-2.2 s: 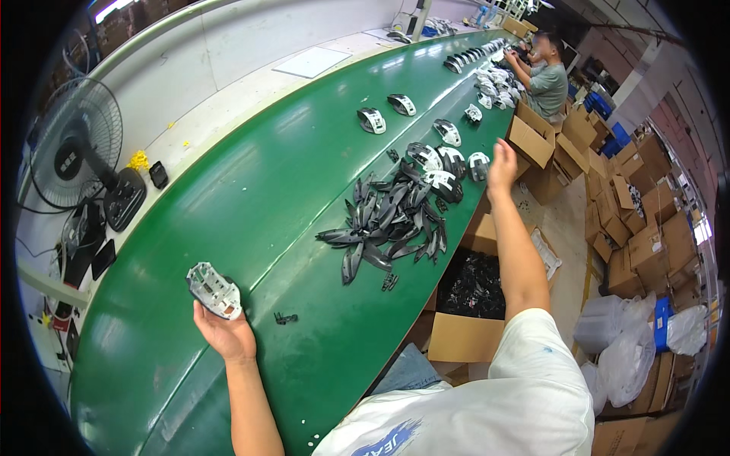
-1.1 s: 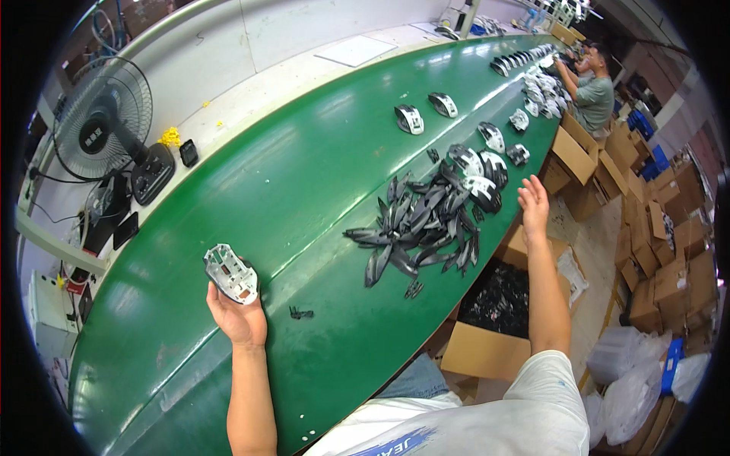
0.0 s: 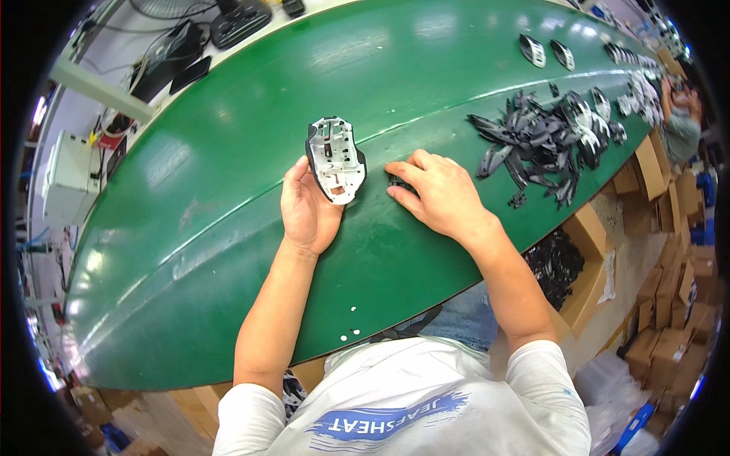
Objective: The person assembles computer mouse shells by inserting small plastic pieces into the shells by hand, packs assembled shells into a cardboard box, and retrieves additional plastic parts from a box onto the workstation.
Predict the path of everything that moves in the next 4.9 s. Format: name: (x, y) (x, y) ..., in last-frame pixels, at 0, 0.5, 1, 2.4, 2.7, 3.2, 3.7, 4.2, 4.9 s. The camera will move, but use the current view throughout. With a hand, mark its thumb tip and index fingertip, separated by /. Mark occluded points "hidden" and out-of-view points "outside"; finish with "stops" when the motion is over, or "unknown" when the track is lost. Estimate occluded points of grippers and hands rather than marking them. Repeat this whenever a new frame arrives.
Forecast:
black and white mouse shell: (335, 160) (333, 148) (352, 159) (352, 160) (357, 162) (353, 159) (358, 163) stops
small black plastic insert: (398, 181) hidden hidden (359, 158) (359, 160) (353, 154) (359, 163) stops
left hand: (297, 156)/(330, 137) (294, 151)/(330, 131) (323, 159)/(350, 135) (353, 175)/(344, 145) (356, 175)/(350, 149) (350, 169)/(347, 145) (352, 173)/(350, 150) stops
right hand: (398, 192)/(398, 165) (345, 163)/(364, 157) (359, 146)/(369, 153) (358, 151)/(371, 150) (361, 152)/(377, 155) (358, 158)/(369, 145) (358, 151)/(360, 124) (363, 181)/(356, 116) (363, 173)/(358, 113)

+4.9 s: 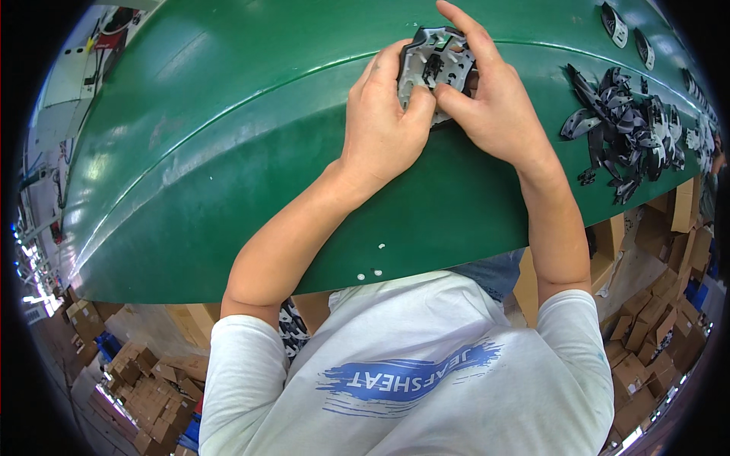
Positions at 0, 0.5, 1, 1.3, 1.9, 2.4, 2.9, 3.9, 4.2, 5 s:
black and white mouse shell: (437, 73) (438, 75) (447, 80) (454, 84) (465, 83) (443, 91) (253, 334) (233, 354) (288, 353) hidden
small black plastic insert: (432, 70) (434, 75) (446, 75) (452, 73) (472, 68) hidden hidden hidden hidden hidden
left hand: (417, 85)/(415, 50) (418, 86)/(415, 51) (433, 85)/(432, 54) (440, 94)/(444, 52) (424, 72)/(468, 59) (345, 58)/(453, 92) (236, 356)/(239, 328) (236, 352)/(236, 353) (298, 352)/(279, 356) (226, 328)/(213, 335)
right hand: (438, 84)/(447, 8) (437, 83)/(448, 9) (451, 88)/(456, 13) (494, 99)/(468, 1) (535, 78)/(465, 5) (478, 120)/(444, 52) (389, 137)/(358, 107) (383, 173)/(359, 150) (401, 142)/(391, 127) (503, 197)/(502, 176)

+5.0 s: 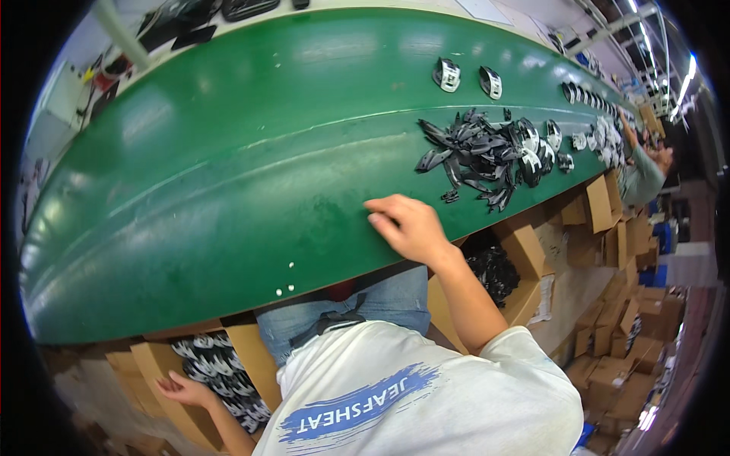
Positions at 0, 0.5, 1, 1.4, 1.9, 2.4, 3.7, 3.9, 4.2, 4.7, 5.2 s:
black and white mouse shell: (446, 74) (446, 74) (445, 80) (409, 70) (322, 157) (322, 153) (333, 150) (332, 150) (328, 157) (328, 157) (258, 194)
handful of small black plastic pieces: hidden hidden hidden hidden hidden hidden hidden hidden (482, 261) (551, 227) (362, 174)
left hand: (170, 373)/(159, 379) (364, 115)/(359, 93) (451, 87)/(446, 60) (399, 76)/(398, 55) (317, 170)/(308, 133) (316, 168)/(308, 132) (320, 173)/(318, 140) (322, 173)/(318, 140) (328, 167)/(326, 135) (328, 177)/(333, 145) (269, 211)/(264, 180)
right hand: (375, 218)/(372, 204) (418, 180)/(428, 161) (428, 193)/(434, 171) (478, 263)/(484, 254) (472, 251)/(479, 264) (453, 245)/(463, 250) (439, 244)/(453, 242) (443, 248)/(458, 249) (479, 256)/(489, 259) (546, 219)/(559, 209) (371, 187)/(355, 153)

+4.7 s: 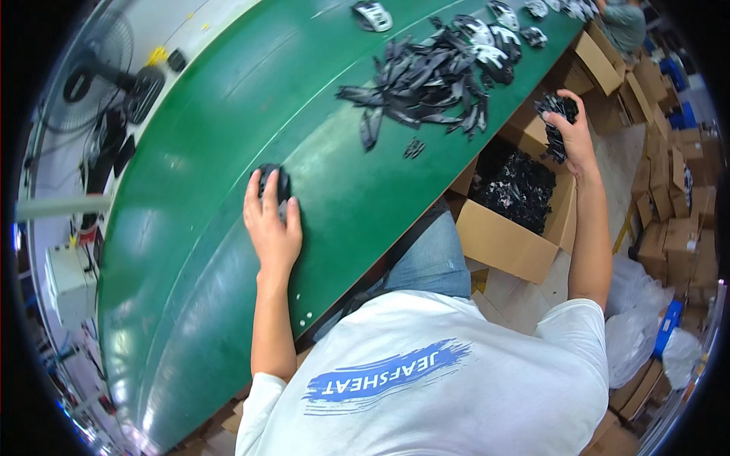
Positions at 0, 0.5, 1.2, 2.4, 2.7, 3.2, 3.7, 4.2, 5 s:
black and white mouse shell: (273, 188) (242, 252) (239, 249) (235, 256) stops
handful of small black plastic pieces: (557, 123) (312, 184) (322, 173) stops
left hand: (288, 200)/(273, 172) (260, 258)/(239, 238) (255, 255)/(235, 236) (387, 224)/(387, 197) (382, 231)/(380, 201) (385, 231)/(385, 200) (386, 233)/(384, 203) (391, 228)/(388, 200) (394, 215)/(392, 187)
right hand: (546, 117)/(556, 97) (325, 192)/(291, 171) (348, 164)/(307, 144) (494, 160)/(507, 161) (475, 137)/(490, 145) (475, 141)/(488, 137) (471, 143)/(480, 133) (467, 173)/(474, 157) (467, 172)/(476, 165)

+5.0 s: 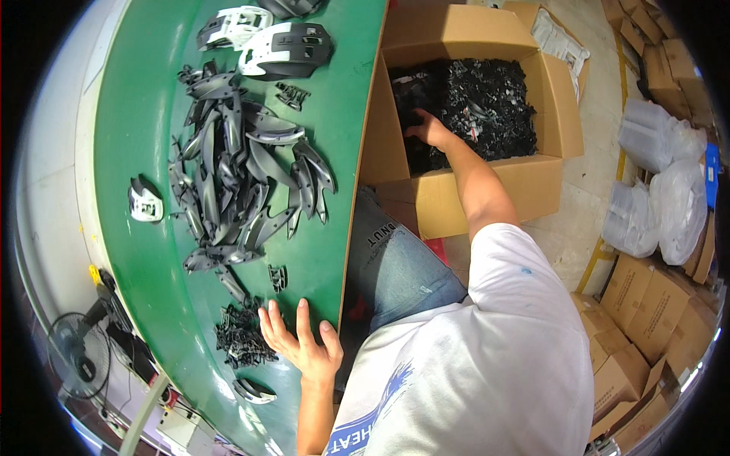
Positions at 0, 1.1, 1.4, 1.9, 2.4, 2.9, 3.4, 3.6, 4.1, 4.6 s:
handful of small black plastic pieces: (412, 120) (267, 296) (248, 389) (258, 372) (249, 368) (251, 378) hidden hidden hidden hidden
left hand: (320, 323)/(299, 301) (287, 367)/(260, 367) (248, 405)/(231, 382) (246, 387)/(233, 369) (245, 380)/(230, 368) (247, 376)/(230, 366) (255, 363)/(238, 357) (258, 371)/(241, 371) (262, 362)/(245, 361) (257, 358)/(239, 360)
right hand: (403, 133)/(411, 111) (270, 309)/(229, 273) (264, 393)/(240, 393) (268, 363)/(249, 374) (255, 366)/(244, 368) (243, 381)/(230, 386) (451, 89)/(452, 82) (427, 114)/(442, 97) (417, 127)/(423, 104) (424, 111)/(425, 98)

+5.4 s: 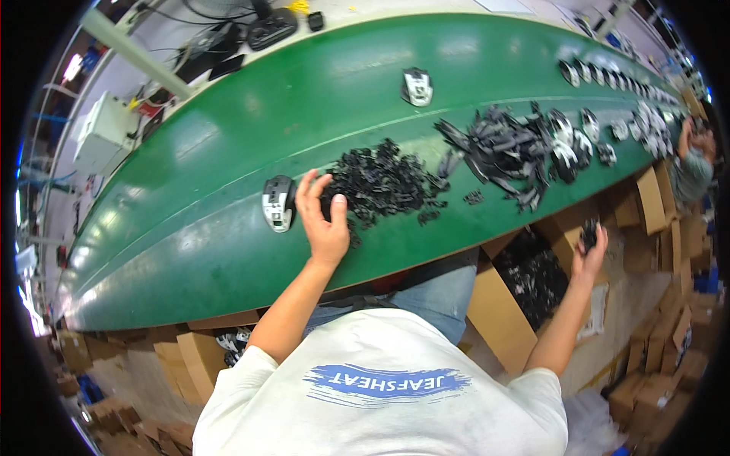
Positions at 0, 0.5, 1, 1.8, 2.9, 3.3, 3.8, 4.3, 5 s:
black and white mouse shell: (278, 203) (278, 203) (278, 203) (278, 203) (269, 206) (283, 181) (282, 192) (296, 209) (301, 221)
handful of small black plastic pieces: (589, 236) (435, 172) (342, 195) hidden hidden hidden hidden hidden hidden
small black plastic insert: hidden hidden hidden hidden hidden (374, 212) (356, 182) (350, 200) (342, 228)
left hand: (340, 197)/(327, 177) (316, 201)/(314, 179) (325, 194)/(317, 171) (316, 231)/(299, 205) (279, 217)/(260, 196) (255, 186)/(279, 162) (255, 193)/(287, 167) (280, 216)/(300, 185) (315, 245)/(279, 188)
right hand: (598, 226)/(599, 222) (419, 173)/(427, 154) (350, 213)/(336, 190) (382, 182)/(379, 155) (363, 246)/(364, 236) (379, 215)/(381, 209) (359, 190)/(355, 171) (362, 263)/(345, 253) (348, 231)/(345, 204)

